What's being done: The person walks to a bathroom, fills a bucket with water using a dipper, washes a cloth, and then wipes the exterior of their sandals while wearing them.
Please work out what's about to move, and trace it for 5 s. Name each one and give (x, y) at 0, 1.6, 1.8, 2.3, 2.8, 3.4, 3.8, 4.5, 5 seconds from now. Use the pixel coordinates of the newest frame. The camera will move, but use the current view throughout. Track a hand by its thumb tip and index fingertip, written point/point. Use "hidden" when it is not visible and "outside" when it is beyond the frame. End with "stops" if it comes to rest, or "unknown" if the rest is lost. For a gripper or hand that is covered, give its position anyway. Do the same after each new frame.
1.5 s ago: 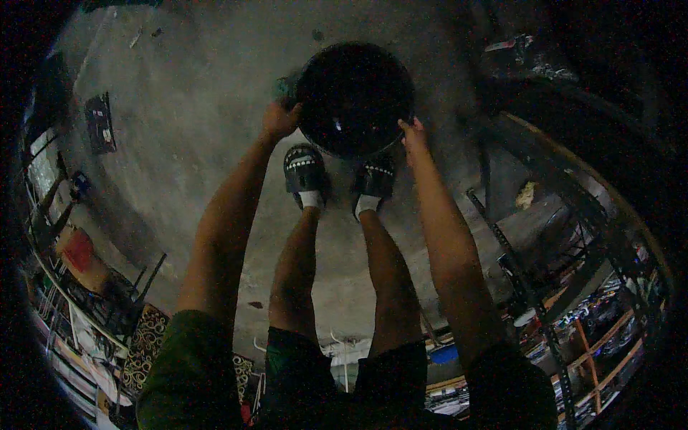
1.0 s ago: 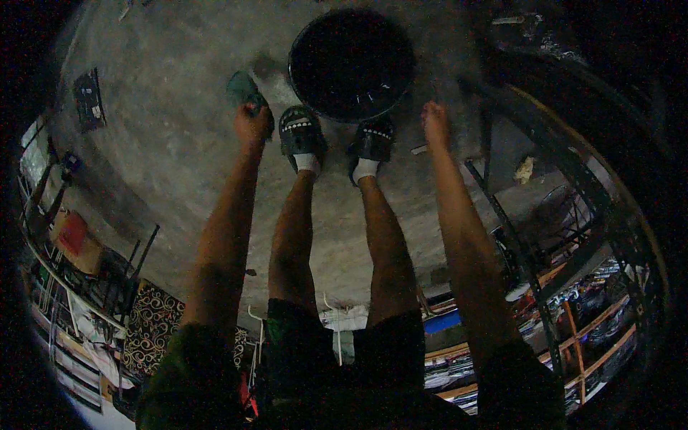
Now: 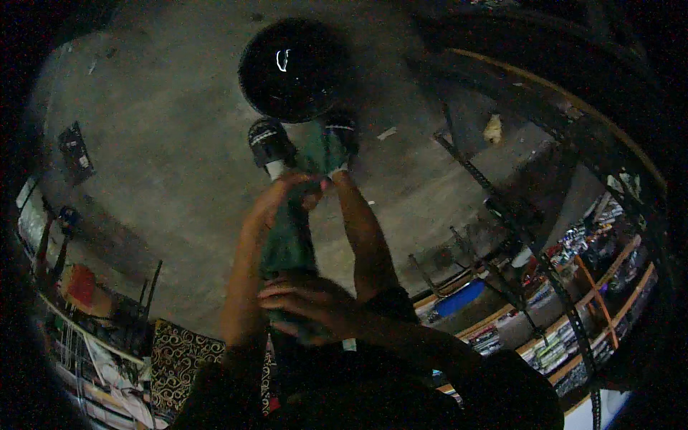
green cloth: (292, 226) (321, 104) (323, 80) (310, 75) (192, 208) (159, 358) (124, 371) (116, 365) (116, 365)
grey-brown cloth: hidden hidden hidden hidden hidden (43, 311) (43, 311) (43, 311) (62, 352)
left hand: (305, 166)/(322, 175) (342, 113)/(337, 120) (328, 94)/(320, 93) (323, 99)/(302, 89) (225, 231)/(209, 216) (153, 357)/(156, 351) (125, 370)/(130, 370) (93, 338)/(94, 332) (86, 346)/(85, 337)
right hand: (288, 310)/(273, 287) (314, 59)/(316, 71) (319, 64)/(328, 65) (320, 43)/(316, 54) (371, 83)/(349, 80) (176, 217)/(194, 207) (91, 226)/(95, 218) (49, 298)/(45, 290) (59, 346)/(59, 343)

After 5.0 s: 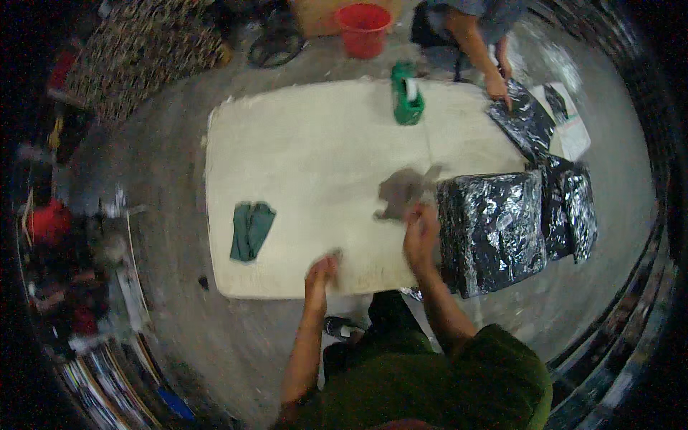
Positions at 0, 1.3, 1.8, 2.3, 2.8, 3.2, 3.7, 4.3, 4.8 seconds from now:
grey-brown cloth: (406, 191) (332, 291) (347, 269) (322, 276) (322, 278) (315, 272) (320, 275) (329, 279) (328, 294)
black shark-tooth sandal: (299, 397) (299, 397) (319, 291) (323, 292) (326, 289) (329, 287) (323, 287) (322, 286) (318, 284)
left hand: (326, 263)/(332, 259) (327, 313)/(325, 312) (317, 296)/(307, 290) (315, 294)/(309, 291) (320, 289)/(315, 286) (320, 289)/(315, 287) (317, 290)/(312, 287) (314, 292)/(311, 289) (318, 295)/(304, 287)
right hand: (410, 212)/(408, 214) (337, 292)/(338, 289) (349, 272)/(349, 267) (321, 282)/(318, 279) (327, 279)/(324, 275) (316, 276)/(316, 272) (326, 279)/(325, 275) (333, 285)/(330, 280) (333, 294)/(330, 290)

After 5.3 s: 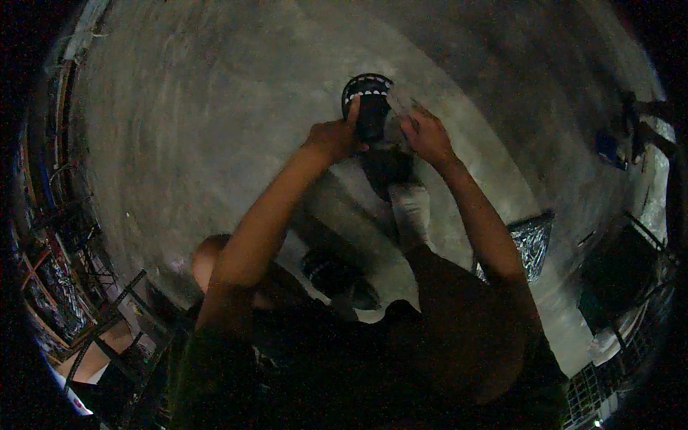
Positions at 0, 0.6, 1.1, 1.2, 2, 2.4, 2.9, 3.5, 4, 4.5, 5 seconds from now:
grey-brown cloth: (399, 110) (463, 185) (310, 222) (313, 219) (364, 184) hidden hidden hidden hidden hidden hidden
left hand: (360, 148)/(352, 97) (248, 216)/(242, 205) (311, 308)/(321, 300) (313, 306)/(322, 298) (305, 319)/(314, 309) (270, 371)/(277, 368) (109, 303)/(120, 295) unknown
right hand: (401, 125)/(407, 121) (460, 147)/(469, 152) (323, 231)/(317, 218) (319, 232)/(315, 220) (363, 186)/(371, 171) unknown

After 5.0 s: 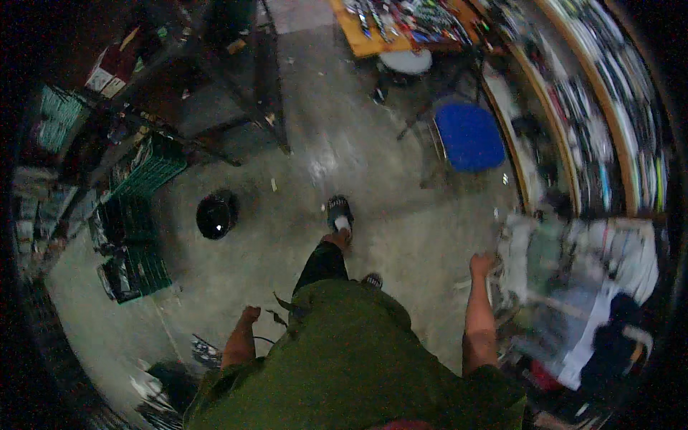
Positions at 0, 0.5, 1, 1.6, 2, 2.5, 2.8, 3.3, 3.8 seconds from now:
left hand: (262, 309)/(259, 309) (302, 93)/(300, 97) (277, 113)/(273, 120) (284, 35)/(283, 42) outside outside outside outside outside
right hand: (469, 257)/(478, 254) (411, 166)/(416, 167) (370, 32)/(373, 36) (326, 3)/(328, 9) outside/(335, 2) outside outside outside outside

